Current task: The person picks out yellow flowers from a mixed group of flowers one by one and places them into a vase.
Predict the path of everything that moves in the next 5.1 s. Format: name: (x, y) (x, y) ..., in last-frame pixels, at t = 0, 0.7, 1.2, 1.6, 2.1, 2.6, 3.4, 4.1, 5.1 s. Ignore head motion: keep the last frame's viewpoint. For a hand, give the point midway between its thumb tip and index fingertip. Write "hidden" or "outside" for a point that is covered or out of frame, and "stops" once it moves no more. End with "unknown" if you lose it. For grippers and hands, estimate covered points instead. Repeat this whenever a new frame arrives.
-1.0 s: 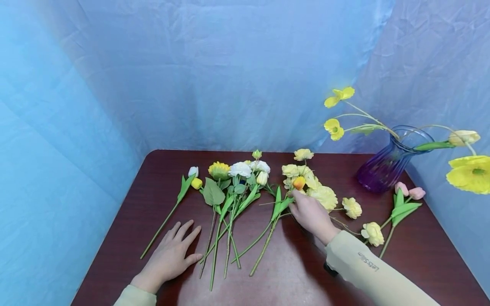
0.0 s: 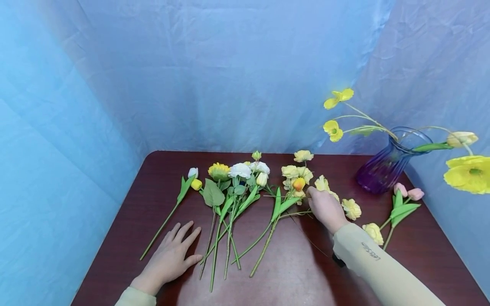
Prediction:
pale yellow ruffled flower: (322, 186) (325, 176) (325, 182) (326, 184) (324, 181) (325, 173) (279, 164) (313, 151) (375, 128)
right hand: (310, 198) (313, 188) (317, 190) (313, 202) (313, 199) (317, 194) (314, 174) (354, 151) (401, 142)

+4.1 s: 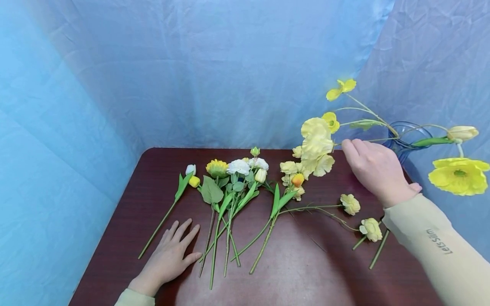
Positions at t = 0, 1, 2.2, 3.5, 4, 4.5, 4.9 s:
pale yellow ruffled flower: (317, 147) (379, 123) (388, 118) stops
orange-yellow tulip: (279, 207) (279, 207) (279, 207) (287, 200) (285, 188) (281, 174) (278, 164)
right hand: (355, 147) (401, 137) (291, 212) (284, 220) (283, 208) (288, 197) (309, 172)

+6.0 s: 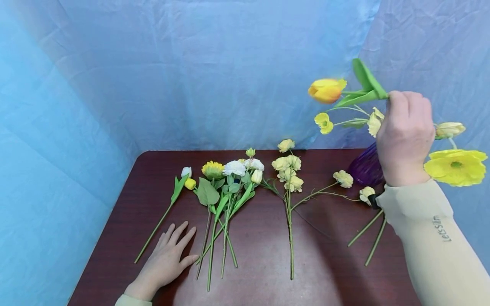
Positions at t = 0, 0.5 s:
orange-yellow tulip: (366, 92) (397, 74)
right hand: (393, 98) (403, 95)

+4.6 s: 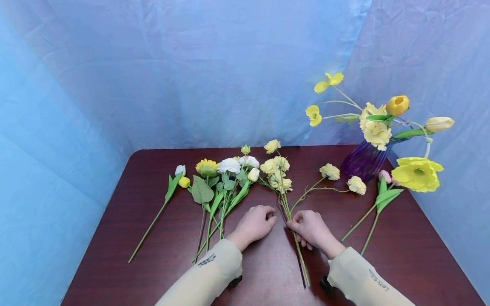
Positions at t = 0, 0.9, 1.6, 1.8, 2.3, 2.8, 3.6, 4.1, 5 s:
pale yellow multi-bloom spray: (283, 189) (280, 190) (280, 190) (280, 190) (281, 191) (275, 192) (280, 199) (281, 200) (270, 197)
bunch of mixed white and yellow flowers: (218, 190) (218, 190) (218, 190) (218, 190) (218, 190) (215, 188) (196, 189) (189, 190) (188, 188)
left hand: (277, 213) (275, 221) (276, 222) (275, 218) (275, 198) (267, 198) (248, 190) (239, 188) (234, 207)
right hand: (291, 226) (306, 229) (295, 242) (295, 249) (302, 251) (305, 252) (319, 253) (325, 251) (319, 239)

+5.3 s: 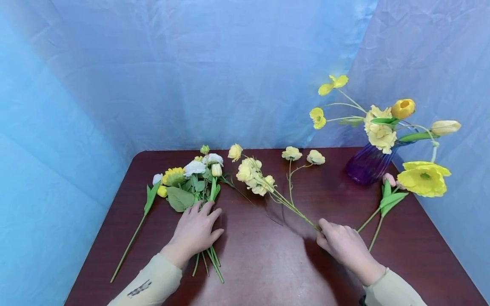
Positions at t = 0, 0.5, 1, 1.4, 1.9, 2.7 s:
pale yellow multi-bloom spray: (272, 190) (264, 175) (262, 154) (253, 131) (231, 145) (273, 96)
left hand: (224, 220) (207, 235) (197, 232) (193, 230) stops
right hand: (324, 233) (321, 210) (322, 192) (326, 168) (340, 146) (390, 91)

